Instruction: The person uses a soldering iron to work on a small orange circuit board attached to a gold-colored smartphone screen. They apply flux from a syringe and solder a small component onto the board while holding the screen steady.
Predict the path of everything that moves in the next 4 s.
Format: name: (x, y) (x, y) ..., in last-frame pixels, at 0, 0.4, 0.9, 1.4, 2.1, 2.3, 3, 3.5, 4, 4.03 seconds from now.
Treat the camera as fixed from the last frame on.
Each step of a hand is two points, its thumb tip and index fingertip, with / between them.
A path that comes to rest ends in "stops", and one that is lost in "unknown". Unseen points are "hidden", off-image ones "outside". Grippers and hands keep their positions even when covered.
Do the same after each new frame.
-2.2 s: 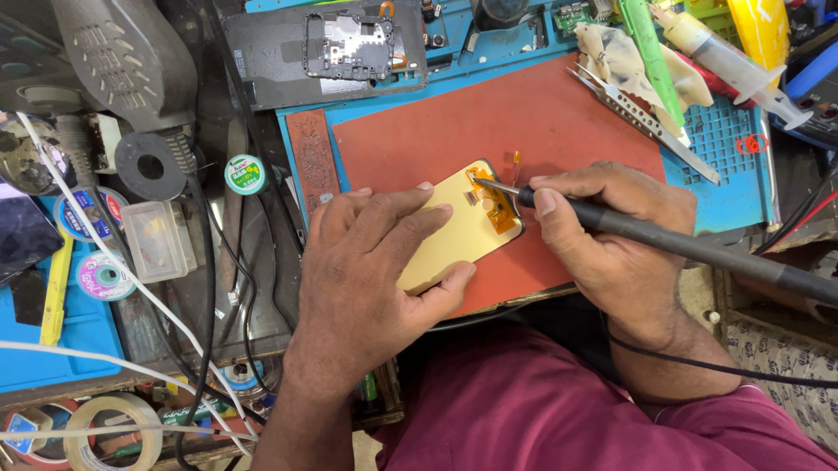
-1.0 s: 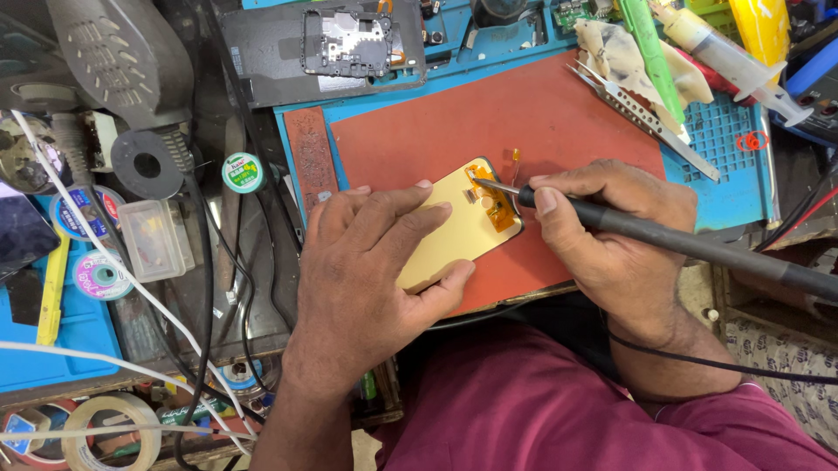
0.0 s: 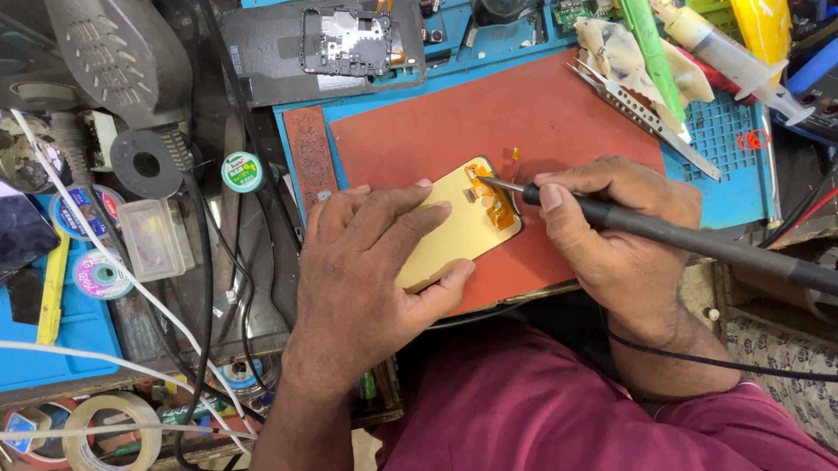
black soldering iron: (670, 235) (669, 237) (671, 235) (672, 233) (682, 237) (681, 237) (681, 227) (670, 239) (657, 247) (656, 246)
left hand: (463, 267)/(439, 211) (461, 267)/(438, 211) (460, 267)/(439, 211) (459, 267)/(438, 208) (458, 267)/(473, 193) (456, 270)/(471, 196) (456, 270)/(456, 202) (447, 279)/(463, 208) (454, 282)/(466, 217) (454, 283)/(466, 217)
right hand: (547, 184)/(550, 181) (544, 184)/(546, 181) (546, 183)/(549, 179) (551, 180)/(555, 178) (560, 178)/(561, 181) (567, 181)/(565, 187) (579, 171)/(578, 182) (552, 196)/(559, 167) (538, 204)/(544, 191) (537, 203)/(544, 191)

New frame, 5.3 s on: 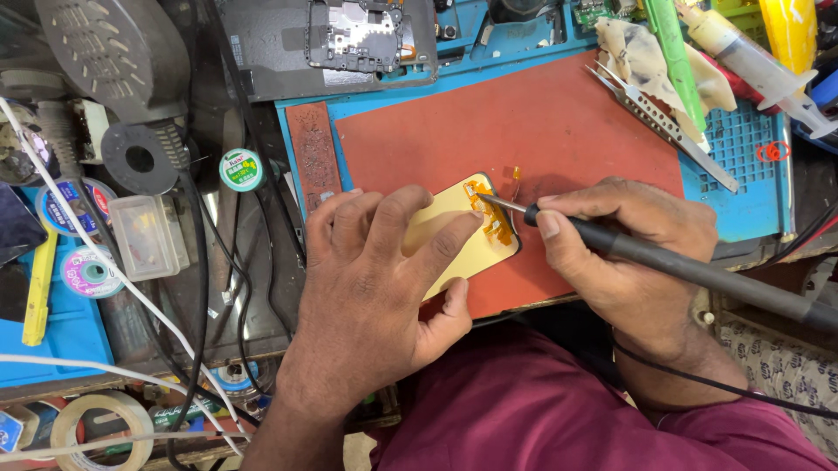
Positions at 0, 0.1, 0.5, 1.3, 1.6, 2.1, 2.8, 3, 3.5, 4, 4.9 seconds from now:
black soldering iron: (668, 263) (667, 264) (663, 267) (666, 260) (665, 258) (679, 256) (645, 160) (639, 153) (644, 179) (642, 188) (647, 193)
teal wick spool with pink label: (92, 271) (92, 271) (92, 271) (92, 271) (92, 271) (92, 271) (92, 271) (92, 271) (107, 265) (4, 358) (80, 298)
left hand: (455, 289)/(471, 221) (455, 288)/(471, 222) (453, 291)/(470, 222) (455, 290)/(471, 221) (455, 291)/(471, 222) (460, 286)/(474, 222) (576, 435)/(591, 405) (460, 408)/(477, 420) (163, 274)/(109, 237) (1, 339)/outside (115, 274)/(89, 248)
right hand: (543, 211)/(552, 202) (542, 213)/(552, 201) (537, 215)/(546, 202) (537, 208)/(546, 193) (535, 206)/(546, 191) (566, 201)/(575, 192) (649, 152)/(636, 160) (645, 139)/(625, 146) (620, 145)/(610, 157) (612, 147)/(602, 159) (597, 145)/(584, 141)

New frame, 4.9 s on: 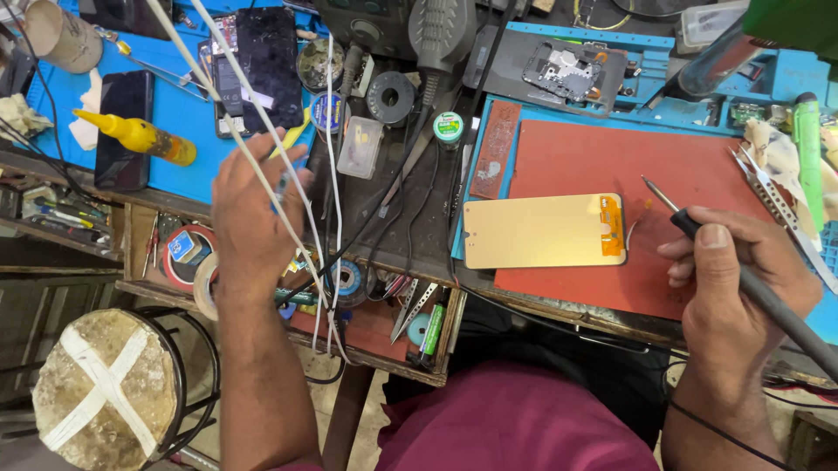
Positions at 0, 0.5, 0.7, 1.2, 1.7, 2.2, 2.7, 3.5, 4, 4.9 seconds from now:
black soldering iron: (746, 280) (749, 293) (748, 295) (750, 297) (748, 298) (749, 298) (747, 285) (652, 379) (655, 388) (711, 399)
blue and red wick spool: (329, 111) (329, 111) (329, 111) (348, 120) (348, 124) (326, 127) (155, 183) (518, 306) (515, 326) hidden
left hand: (302, 172)/(298, 148) (331, 127)/(300, 76) (320, 120)/(295, 79) (342, 131)/(320, 75) (357, 138)/(312, 66) (345, 134)/(317, 88) (145, 144)/(122, 153) (548, 304)/(529, 291) (545, 318)/(553, 309) (553, 330)/(550, 327)
right hand: (713, 222)/(699, 220) (704, 227)/(691, 223) (702, 230)/(689, 226) (702, 231)/(687, 225) (701, 232)/(688, 226) (703, 231)/(686, 227) (714, 230)/(687, 229) (565, 363)/(626, 306) (593, 340)/(630, 322) (639, 340)/(666, 320)

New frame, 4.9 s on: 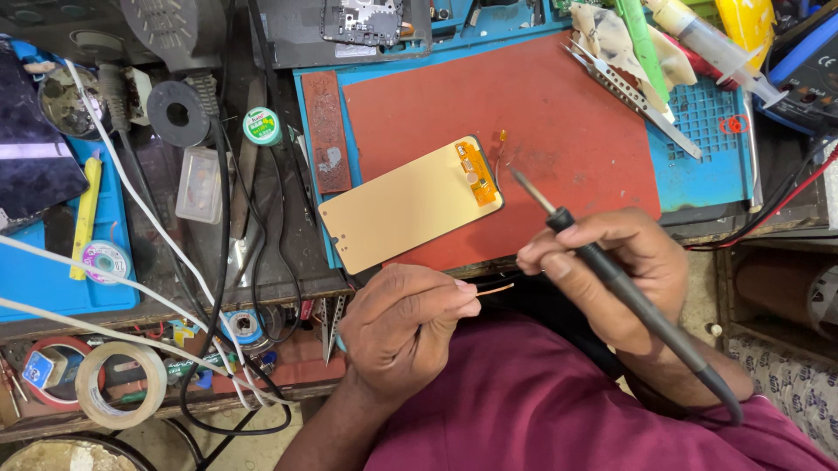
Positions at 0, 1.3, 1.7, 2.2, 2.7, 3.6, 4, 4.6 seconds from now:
black soldering iron: (628, 294) (574, 336) (578, 328) (595, 253) (646, 262) (614, 277) (590, 284) (593, 285)
left hand: (469, 292)/(463, 294) (451, 310)/(453, 309) (462, 312)/(459, 304) (423, 200)/(419, 185) (443, 186)/(440, 181) (458, 185)/(449, 186) stops
right hand: (554, 263)/(570, 236) (487, 317)/(500, 291) (496, 310)/(505, 289) (512, 225)/(522, 168) (539, 221)/(555, 189) (515, 213)/(518, 189) (509, 221)/(508, 196) (510, 222)/(506, 196)

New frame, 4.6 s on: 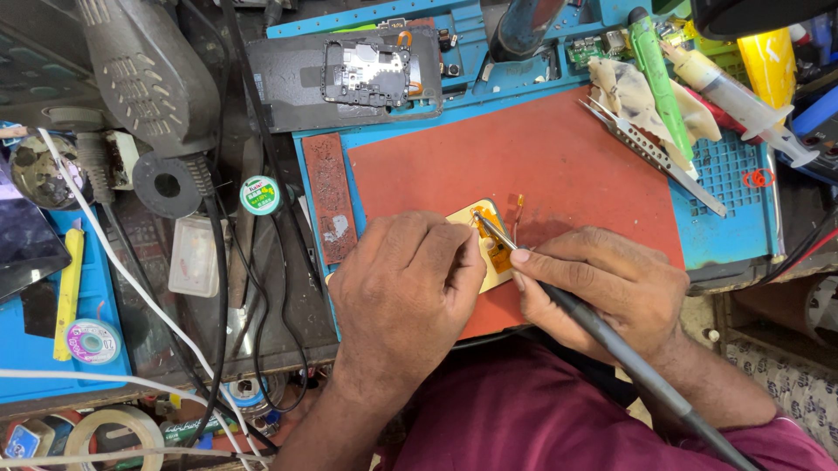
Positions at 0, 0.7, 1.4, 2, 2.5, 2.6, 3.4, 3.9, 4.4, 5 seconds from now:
black soldering iron: (615, 344) (615, 346) (613, 345) (624, 344) (625, 346) (625, 346) (628, 347) (586, 363) (518, 352) (501, 362)
gold smartphone screen: (478, 254) (478, 254) (478, 254) (478, 254) (478, 254) (478, 254) (478, 254) (478, 254) (424, 268) (436, 277)
blue and red wick spool: hidden hidden hidden hidden hidden hidden hidden hidden (332, 299) (324, 346)
left hand: (469, 239)/(459, 240) (466, 237)/(458, 232) (462, 236)/(454, 231) (462, 237)/(457, 233) (467, 244)/(459, 239) (468, 243)/(460, 238) (470, 244)/(461, 241) (404, 258)/(392, 243) (379, 270)/(365, 257) (368, 304)/(354, 298)
right hand: (523, 271)/(520, 248) (522, 272)/(520, 247) (520, 273)/(517, 250) (528, 266)/(534, 244) (525, 270)/(526, 245) (524, 270)/(524, 245) (527, 269)/(527, 247) (512, 307)/(521, 291) (464, 347)/(487, 287) (444, 355)/(450, 302)

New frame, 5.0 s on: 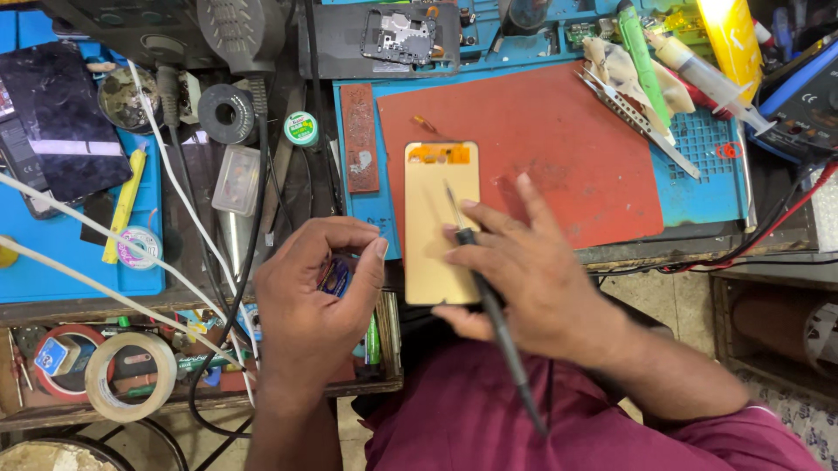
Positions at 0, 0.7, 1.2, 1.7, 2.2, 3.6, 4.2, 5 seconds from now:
black soldering iron: (495, 314) (588, 282) (585, 204) (607, 324) (640, 286) (636, 302) (613, 325) (591, 329)
gold smartphone screen: (441, 224) (492, 202) (516, 152) (513, 137) stops
left hand: (379, 243)/(367, 236) (415, 231)/(407, 219) (431, 255)/(441, 239) (482, 290)/(492, 266) (530, 303)/(526, 287) (487, 245)/(480, 235) stops
right hand: (442, 310)/(452, 252) (521, 294)/(552, 218) (566, 209)/(567, 162) (529, 294)/(563, 263) (577, 281)/(601, 248) (553, 257)/(580, 221) (529, 263)/(541, 248) (526, 269)/(531, 256)

